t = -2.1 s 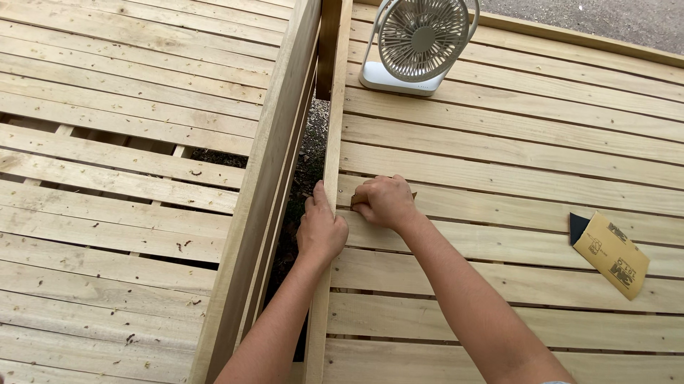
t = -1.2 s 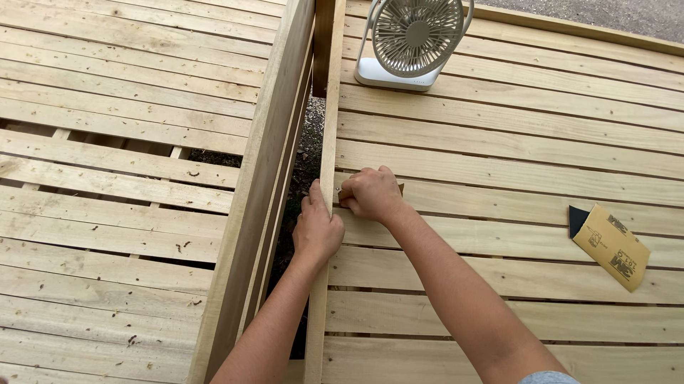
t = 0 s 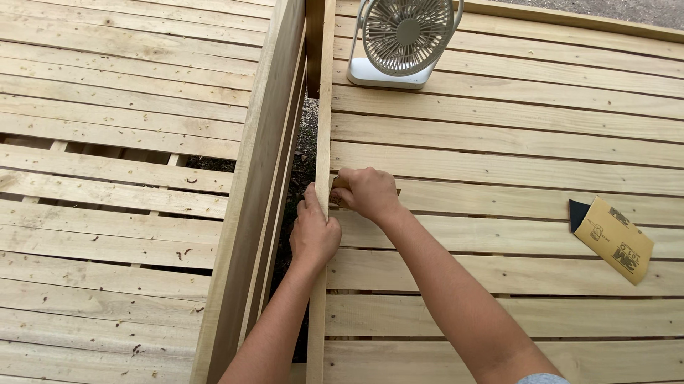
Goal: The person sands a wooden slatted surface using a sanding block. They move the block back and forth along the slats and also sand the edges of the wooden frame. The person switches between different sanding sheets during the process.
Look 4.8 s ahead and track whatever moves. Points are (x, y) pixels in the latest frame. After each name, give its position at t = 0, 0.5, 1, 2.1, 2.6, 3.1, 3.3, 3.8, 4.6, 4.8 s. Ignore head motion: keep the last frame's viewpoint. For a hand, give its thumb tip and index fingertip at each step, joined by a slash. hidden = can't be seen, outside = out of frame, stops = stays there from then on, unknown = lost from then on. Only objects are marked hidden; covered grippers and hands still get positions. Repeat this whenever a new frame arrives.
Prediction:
small folded tan and black sandpaper: (361, 189) (343, 193) (360, 187) (353, 207) (357, 174) (363, 177) (363, 177) (355, 177) (344, 201) (339, 200)
right hand: (332, 194)/(343, 187) (340, 205)/(337, 198) (365, 176)/(376, 175) (364, 205)/(361, 202) (375, 191)/(364, 179) (346, 217)/(335, 211) (346, 209)/(336, 206) (341, 200)/(362, 157) (336, 203)/(342, 201) (342, 201)/(344, 192)

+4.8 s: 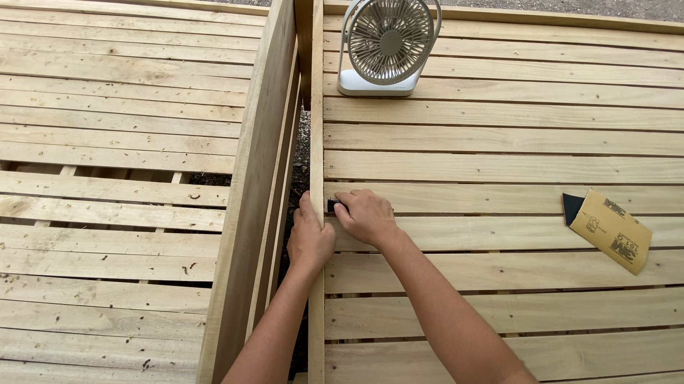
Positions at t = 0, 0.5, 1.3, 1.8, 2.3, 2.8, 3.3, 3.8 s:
small folded tan and black sandpaper: (336, 206) (360, 216) (342, 207) (336, 209) (339, 207) (330, 213) (337, 213) (359, 198)
right hand: (339, 207)/(340, 198) (350, 198)/(350, 186) (340, 212)/(334, 208) (340, 212)/(328, 206) (344, 209)/(342, 203) (339, 203)/(338, 206) (342, 212)/(339, 208) (359, 197)/(360, 193)

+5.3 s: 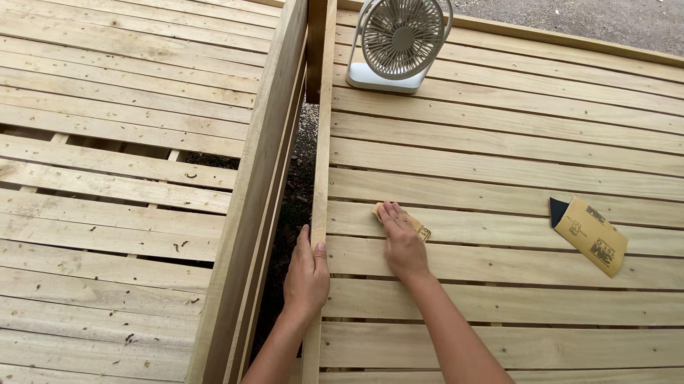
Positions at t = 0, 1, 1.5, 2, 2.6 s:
small folded tan and black sandpaper: (405, 222) (367, 268) (367, 271) (355, 279) (422, 287)
left hand: (319, 238)/(301, 222) (317, 234)/(310, 218) (320, 285)/(293, 262) (321, 292)/(301, 267) (323, 288)/(303, 263)
right hand: (385, 230)/(377, 207) (348, 271)/(328, 251) (340, 286)/(331, 260) (337, 295)/(328, 272) (392, 282)/(390, 269)

